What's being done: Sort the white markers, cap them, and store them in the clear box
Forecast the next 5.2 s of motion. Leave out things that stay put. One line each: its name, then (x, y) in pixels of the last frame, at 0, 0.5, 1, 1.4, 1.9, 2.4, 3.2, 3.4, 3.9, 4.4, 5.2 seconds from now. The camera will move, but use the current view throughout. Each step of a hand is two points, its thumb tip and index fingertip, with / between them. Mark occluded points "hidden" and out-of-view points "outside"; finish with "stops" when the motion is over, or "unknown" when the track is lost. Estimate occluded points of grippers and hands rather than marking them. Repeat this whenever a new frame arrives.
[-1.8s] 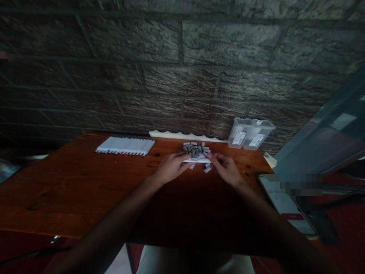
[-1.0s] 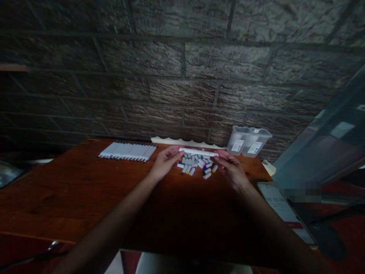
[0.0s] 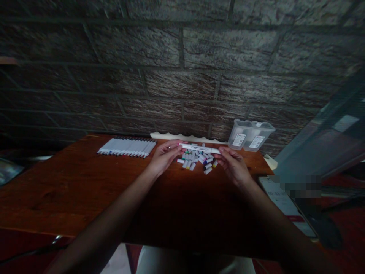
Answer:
white marker with pink ends: (200, 148) (210, 140) (250, 121) (244, 127) (236, 135) stops
white marker with green tips: hidden hidden hidden hidden hidden hidden (169, 141) (171, 143) (177, 147) (181, 150) (181, 152)
left hand: (182, 149)/(182, 142) (185, 150)/(186, 144) (178, 144)/(179, 144) (177, 143)/(178, 144) (179, 152)/(181, 151) (151, 150)/(149, 151) (170, 144)/(171, 141) (171, 146)/(172, 142) (179, 151)/(180, 143) (182, 155)/(183, 149) (181, 152)/(183, 146)
right hand: (221, 150)/(220, 149) (235, 142)/(237, 140) (258, 110)/(262, 106) unknown

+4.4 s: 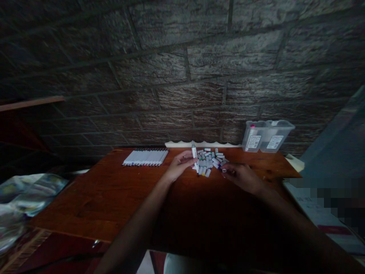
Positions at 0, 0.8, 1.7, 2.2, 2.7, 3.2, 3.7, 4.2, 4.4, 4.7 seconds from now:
white marker with green tips: (195, 157) (195, 159) (190, 153) (188, 153) (210, 176) (211, 174) (229, 157) (228, 157) (230, 156) (231, 156)
left hand: (197, 161)/(197, 156) (196, 159)/(197, 153) (189, 153)/(189, 149) (192, 155)/(188, 151) (212, 175)/(213, 171) (214, 176)/(215, 171) (199, 163)/(200, 161) (199, 164)/(199, 162) (200, 162)/(199, 157) (194, 152)/(195, 152)
right hand: (225, 173)/(220, 171) (226, 175)/(221, 171) (230, 173)/(224, 168) (232, 170)/(226, 168) (224, 163)/(222, 166) (222, 166)/(221, 167) (241, 153)/(242, 154) stops

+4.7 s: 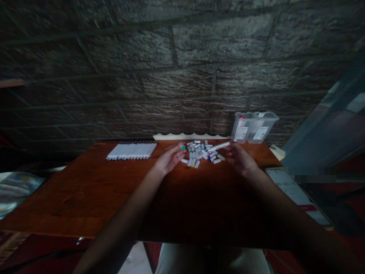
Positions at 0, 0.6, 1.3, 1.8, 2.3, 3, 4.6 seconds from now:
white marker with green tips: (219, 147) (218, 147) (213, 147) (210, 145) (208, 149) (204, 152) hidden
green-ended marker cap: (183, 148) (187, 151) (193, 155) (191, 153) (191, 153) (192, 156) hidden
left hand: (183, 144)/(184, 144) (187, 148)/(188, 144) (196, 158)/(195, 152) (195, 156)/(194, 151) (195, 156)/(194, 151) (197, 158)/(198, 153) (187, 151)/(188, 153)
right hand: (229, 143)/(230, 144) (228, 142)/(229, 145) (226, 143)/(226, 144) (224, 143)/(224, 146) (223, 144)/(222, 150) (217, 149)/(216, 154) unknown

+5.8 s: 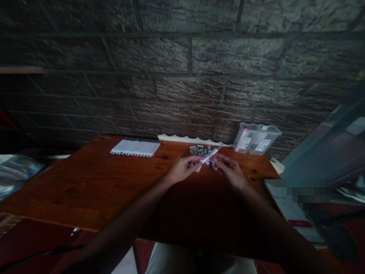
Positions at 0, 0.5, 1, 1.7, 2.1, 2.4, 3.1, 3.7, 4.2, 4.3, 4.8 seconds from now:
white marker with green tips: (209, 156) (177, 138) (177, 141) (196, 165) (200, 164) (202, 163) (217, 183) (208, 163) (208, 157) (208, 155) (206, 154)
green-ended marker cap: hidden (181, 148) (183, 153) hidden hidden hidden hidden hidden (193, 157) (193, 154) (191, 152)
green-ended marker cap: hidden hidden (205, 141) (226, 155) (227, 154) (222, 156) (231, 185) (219, 163) (222, 156) stops
left hand: (200, 163)/(202, 157) (180, 145)/(180, 141) (182, 149)/(183, 144) (201, 163)/(201, 166) (204, 170)/(203, 169) (204, 169)/(204, 164) (216, 187)/(217, 185) (204, 168)/(206, 162) (196, 160)/(196, 155) (196, 158)/(195, 153) (195, 157)/(194, 151)
right hand: (215, 160)/(212, 157) (201, 144)/(198, 144) (204, 146)/(203, 142) (225, 158)/(224, 153) (225, 158)/(225, 151) (223, 159)/(222, 153) (246, 150)/(231, 166) (223, 156)/(220, 163) (228, 156)/(226, 151) (228, 156)/(226, 152) (226, 158)/(224, 153)

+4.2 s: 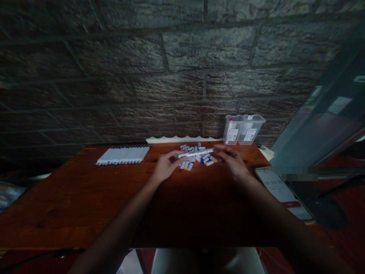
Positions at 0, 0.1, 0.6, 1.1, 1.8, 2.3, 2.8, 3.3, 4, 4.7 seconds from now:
white marker with green tips: (196, 154) (196, 152) (193, 151) (196, 152) (244, 110) (233, 125) (231, 125) (231, 126) (232, 131) (232, 131)
green-ended marker cap: (210, 151) (210, 150) (208, 151) (213, 149) (256, 101) hidden hidden hidden hidden (235, 121)
left hand: (185, 158)/(185, 153) (185, 157)/(184, 152) (183, 156)/(182, 150) (185, 157)/(184, 152) (183, 155)/(184, 154) (181, 154)/(184, 154) (181, 154)/(183, 154) (182, 155)/(183, 156) (181, 154)/(183, 153) (178, 154)/(177, 148)
right hand: (215, 150)/(214, 146) (215, 151)/(214, 146) (213, 153)/(212, 148) (213, 152)/(213, 146) (254, 101)/(256, 96) (234, 116)/(232, 120) (228, 115)/(229, 118) (230, 118)/(230, 120) (233, 111)/(232, 112) (211, 148)/(212, 152)

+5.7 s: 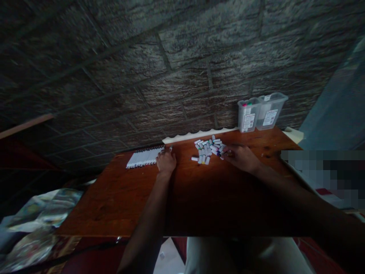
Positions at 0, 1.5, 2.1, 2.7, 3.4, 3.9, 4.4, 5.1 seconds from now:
uncapped white marker with dark tips: hidden (187, 147) (188, 148) (191, 148) (194, 153) (197, 157) (194, 151) (190, 148)
left hand: (173, 154)/(171, 151) (185, 146)/(185, 144) (187, 149)/(185, 145) (189, 148)/(189, 139) (194, 157)/(193, 149) (197, 161)/(196, 152) (193, 149)/(193, 145) (189, 146)/(186, 144)

